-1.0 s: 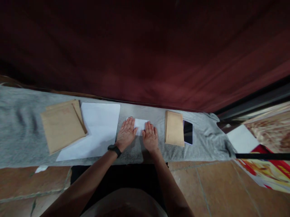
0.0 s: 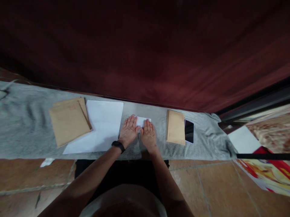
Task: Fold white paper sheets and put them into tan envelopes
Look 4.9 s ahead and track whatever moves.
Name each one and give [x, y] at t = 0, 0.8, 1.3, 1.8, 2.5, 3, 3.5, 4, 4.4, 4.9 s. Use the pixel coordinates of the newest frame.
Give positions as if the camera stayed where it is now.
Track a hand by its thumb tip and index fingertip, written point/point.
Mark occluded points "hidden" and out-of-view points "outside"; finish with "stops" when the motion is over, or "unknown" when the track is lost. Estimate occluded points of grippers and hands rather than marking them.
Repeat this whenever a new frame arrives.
left hand: [138, 127]/[136, 118] [140, 129]/[137, 119] [134, 130]/[131, 121] [141, 135]/[139, 125] [144, 132]/[142, 123] [137, 126]/[135, 132] [141, 138]/[141, 141] [140, 141]/[141, 131] [138, 133]/[142, 126] [140, 134]/[143, 125]
right hand: [141, 129]/[145, 121] [146, 129]/[149, 121] [147, 129]/[151, 122] [151, 127]/[150, 124] [149, 128]/[147, 125] [158, 129]/[158, 125] [154, 135]/[154, 129] [153, 134]/[152, 128] [141, 133]/[140, 127] [141, 132]/[143, 125]

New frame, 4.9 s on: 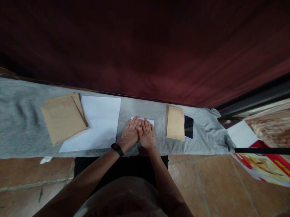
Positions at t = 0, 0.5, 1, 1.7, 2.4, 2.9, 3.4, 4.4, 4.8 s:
left hand: [139, 130]/[142, 121] [141, 131]/[142, 122] [141, 132]/[142, 122] [140, 131]/[142, 122] [138, 140]/[139, 129] [135, 145]/[132, 132] [145, 137]/[145, 127] [141, 133]/[144, 124] [138, 129]/[136, 119]
right hand: [140, 129]/[142, 121] [145, 129]/[147, 121] [150, 130]/[153, 122] [142, 132]/[144, 124] unknown

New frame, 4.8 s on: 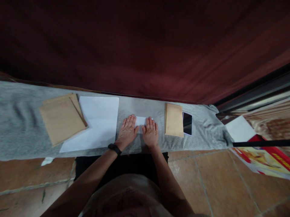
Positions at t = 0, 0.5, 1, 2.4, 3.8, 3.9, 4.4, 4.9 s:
left hand: [137, 127]/[135, 117] [135, 128]/[130, 118] [135, 127]/[133, 122] [131, 128]/[128, 117] [130, 126]/[129, 118] [129, 125]/[129, 118] [130, 125]/[129, 124] [131, 121]/[133, 122]

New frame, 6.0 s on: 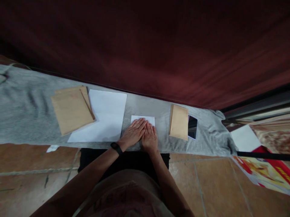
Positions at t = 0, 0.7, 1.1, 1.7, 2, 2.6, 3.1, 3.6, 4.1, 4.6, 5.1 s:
left hand: [143, 131]/[147, 123] [144, 132]/[148, 124] [142, 131]/[145, 122] [137, 130]/[135, 118] [137, 130]/[136, 118] [137, 130]/[137, 120] [139, 131]/[137, 120] [140, 132]/[143, 123] [140, 133]/[141, 123] [138, 137]/[135, 125] [134, 141]/[135, 132]
right hand: [144, 133]/[144, 125] [143, 126]/[142, 119] [144, 127]/[145, 119] [149, 128]/[154, 120] [153, 129]/[156, 121] [141, 129]/[144, 121] [146, 130]/[150, 121] [147, 130]/[152, 122] [147, 130]/[152, 122] [150, 131]/[154, 123] [153, 128]/[155, 122]

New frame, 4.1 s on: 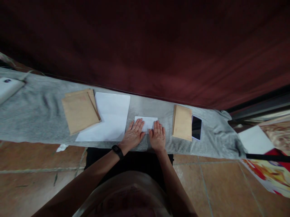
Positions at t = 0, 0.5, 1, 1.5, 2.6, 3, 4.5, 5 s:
tan envelope: [80, 113] [80, 113] [80, 113] [80, 113] [80, 113] [80, 113] [77, 113] [108, 115]
left hand: [144, 133]/[144, 123] [141, 137]/[138, 126] [137, 141]/[138, 132] [137, 138]/[139, 131] [145, 129]/[142, 119] [141, 131]/[139, 122] [73, 126]/[66, 125] [112, 127]/[104, 128]
right hand: [150, 131]/[155, 122] [153, 131]/[156, 123] [157, 129]/[158, 123] [158, 128]/[159, 122] [149, 128]/[151, 120] stops

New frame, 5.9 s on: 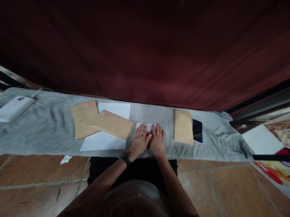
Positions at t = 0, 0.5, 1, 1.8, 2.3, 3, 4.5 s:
tan envelope: [112, 125] [112, 125] [112, 125] [112, 125] [112, 125] [112, 125] [117, 132]
left hand: [149, 136]/[147, 127] [146, 138]/[147, 127] [143, 138]/[145, 128] [145, 149]/[146, 137] [145, 150]/[143, 137] [145, 139]/[147, 129] [133, 147]/[133, 135]
right hand: [151, 134]/[153, 126] [142, 134]/[142, 125] [144, 136]/[146, 128] [151, 142]/[153, 133] [149, 148]/[152, 137] [151, 135]/[151, 128] [137, 137]/[131, 135]

